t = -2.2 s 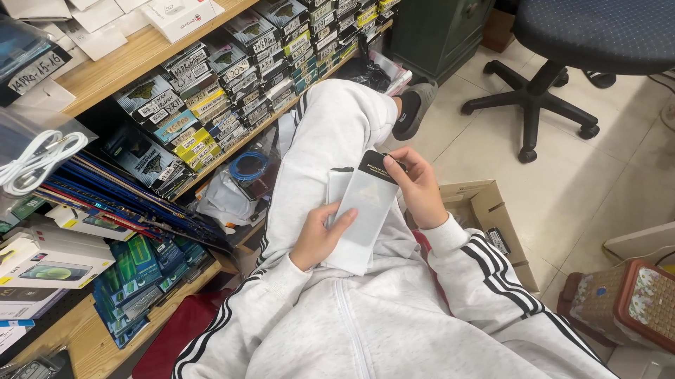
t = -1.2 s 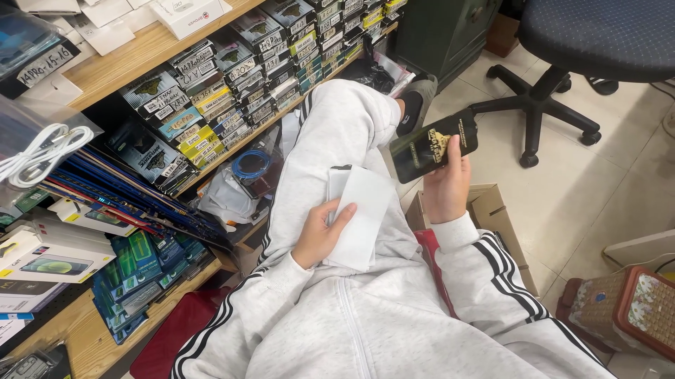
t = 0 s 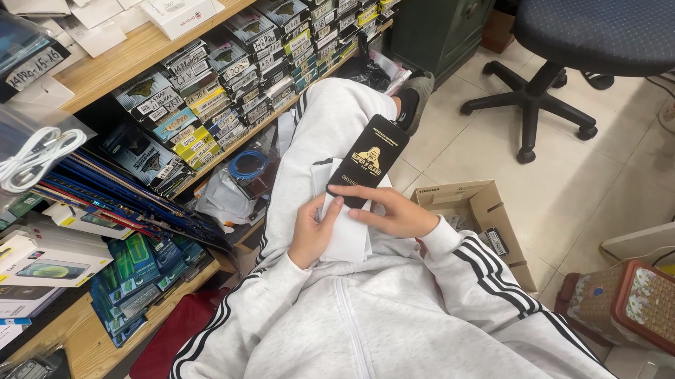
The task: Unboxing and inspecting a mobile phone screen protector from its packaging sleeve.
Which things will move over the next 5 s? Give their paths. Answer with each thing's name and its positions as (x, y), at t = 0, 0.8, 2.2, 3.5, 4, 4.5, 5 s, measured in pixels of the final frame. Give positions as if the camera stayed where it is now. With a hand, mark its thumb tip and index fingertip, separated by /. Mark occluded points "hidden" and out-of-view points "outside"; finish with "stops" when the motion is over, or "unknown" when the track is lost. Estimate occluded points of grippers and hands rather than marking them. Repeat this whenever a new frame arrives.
right hand: (352, 215)/(331, 190) (349, 211)/(328, 187) (390, 164)/(399, 125) (362, 223)/(341, 196) (391, 167)/(394, 125) (363, 222)/(339, 199) (391, 166)/(395, 125)

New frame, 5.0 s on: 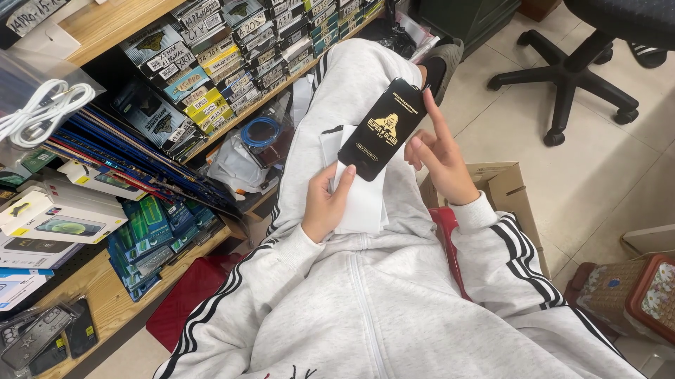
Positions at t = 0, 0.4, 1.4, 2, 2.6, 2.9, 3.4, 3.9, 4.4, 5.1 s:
black screen protector with gold logo: (383, 130) (382, 128) (389, 133) (393, 140) (395, 137) (394, 141) (393, 135) (386, 133) (385, 130) (384, 128)
left hand: (355, 161)/(358, 180) (354, 161)/(360, 173) (357, 166)/(363, 177) (366, 166)/(371, 179) (366, 167)/(371, 179) (365, 167)/(370, 180) (360, 166)/(368, 174) (357, 162)/(365, 171) stops
right hand: (416, 140)/(425, 94) (384, 197)/(362, 167) (377, 192)/(358, 156) (412, 138)/(431, 88) (381, 174)/(364, 143) (419, 132)/(431, 89) (378, 184)/(355, 160) (394, 157)/(390, 111) (398, 159)/(383, 125) (385, 201)/(361, 177)

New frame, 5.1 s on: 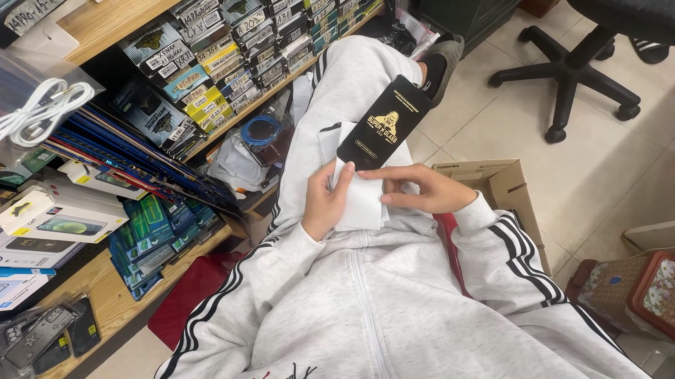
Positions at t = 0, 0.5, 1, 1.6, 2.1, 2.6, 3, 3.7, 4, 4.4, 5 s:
black screen protector with gold logo: (383, 125) (382, 127) (384, 129) (386, 130) (390, 133) (392, 136) (392, 136) (394, 137) (392, 138) (390, 132) (384, 143)
white translucent packaging sleeve: (360, 189) (361, 190) (361, 192) (362, 192) (362, 193) (364, 194) (363, 195) (364, 193) (364, 194) (364, 193) (366, 203)
right hand: (385, 199)/(361, 175) (407, 146)/(419, 95) (381, 177)/(364, 143) (380, 173)/(377, 121) (374, 180)/(356, 150) (382, 165)/(381, 119) (371, 179)/(355, 145) (371, 187)/(351, 153) (401, 139)/(410, 94) (391, 146)/(387, 142) (390, 147)/(387, 138)

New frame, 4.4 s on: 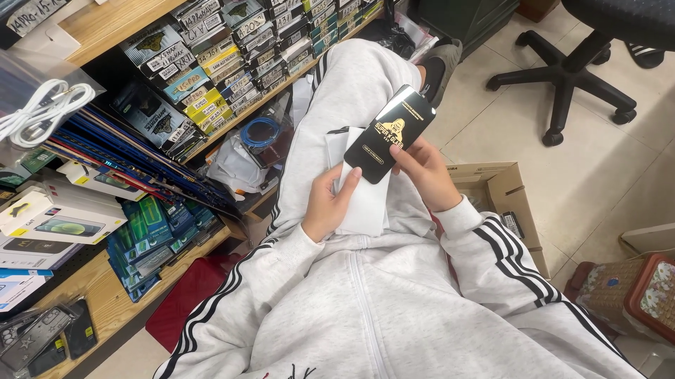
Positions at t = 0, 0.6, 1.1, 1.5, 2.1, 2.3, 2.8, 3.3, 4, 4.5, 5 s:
black screen protector with gold logo: (389, 134) (384, 144) (423, 111) (424, 110) (424, 109) (435, 107) (433, 109) (418, 112) (395, 131) (406, 137) (385, 164)
left hand: (364, 164)/(369, 172) (358, 161)/(368, 172) (371, 167)/(372, 179) (372, 168)/(373, 181) (373, 172)/(373, 182) (375, 175)/(375, 180) (374, 175)/(374, 179) (371, 173)/(375, 176) (369, 175)/(373, 180) (371, 175)/(374, 181) (365, 175)/(369, 180)
right hand: (390, 147)/(387, 143) (390, 148)/(386, 139) (434, 120)/(438, 108) (427, 126)/(435, 110) (434, 121)/(434, 111) (440, 121)/(451, 102) (439, 125)/(454, 99) (429, 125)/(434, 104) (407, 135)/(405, 120) (418, 143)/(440, 91) (403, 151)/(407, 113)

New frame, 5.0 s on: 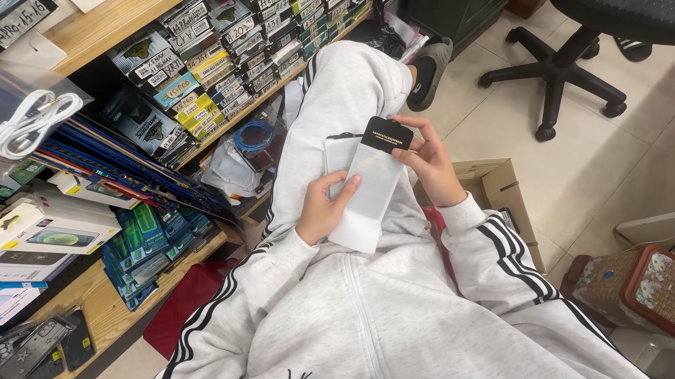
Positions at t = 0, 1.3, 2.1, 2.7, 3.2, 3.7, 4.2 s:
black screen protector with gold logo: (378, 165) (485, 146) hidden hidden hidden hidden hidden
white translucent packaging sleeve: (366, 198) (483, 146) hidden hidden hidden hidden hidden
black screen protector with gold logo: hidden hidden hidden hidden hidden (362, 187) (370, 174)
white translucent packaging sleeve: hidden (350, 183) (355, 183) (355, 183) (352, 183) (362, 189) (368, 178)
left hand: (358, 177)/(362, 181) (344, 167)/(365, 168) (350, 169)/(368, 170) (349, 168)/(368, 170) (344, 173)/(363, 167) (360, 181)/(363, 164) (363, 178)/(366, 170)
right hand: (395, 151)/(398, 113) (516, 142)/(531, 131) (462, 234)/(466, 230) (444, 236)/(448, 236) (454, 186)/(454, 182) (379, 148)/(373, 132) (410, 124)/(395, 130)

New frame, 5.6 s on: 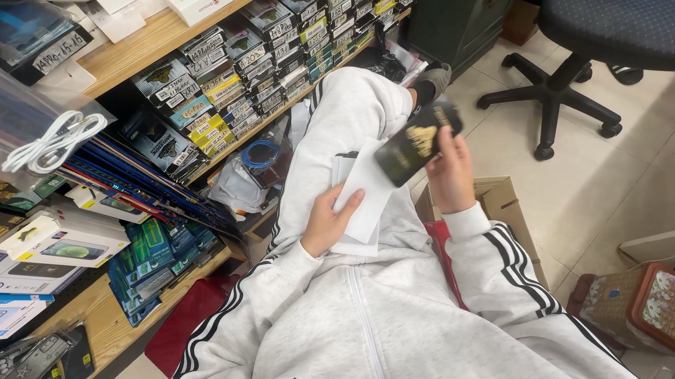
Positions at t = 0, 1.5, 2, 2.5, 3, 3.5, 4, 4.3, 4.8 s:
black screen protector with gold logo: (419, 142) (387, 161) (386, 160) (384, 159) (384, 161) (380, 154) (371, 149) (370, 148) (380, 159)
white translucent packaging sleeve: (365, 191) (359, 204) stops
left hand: (368, 186)/(370, 191) (362, 190)/(367, 190) (360, 188)/(366, 190) (356, 188)/(363, 187) (361, 185)/(367, 185) (352, 185)/(359, 184) (348, 179)/(357, 183) (345, 181)/(354, 183) (354, 188)/(361, 192)
right hand: (444, 124)/(434, 127) (412, 147)/(415, 110) (381, 183)/(358, 169) (372, 199)/(350, 182) (404, 151)/(410, 113) (382, 178)/(365, 152) (373, 200)/(349, 178) (376, 203)/(353, 196) (397, 157)/(401, 117)

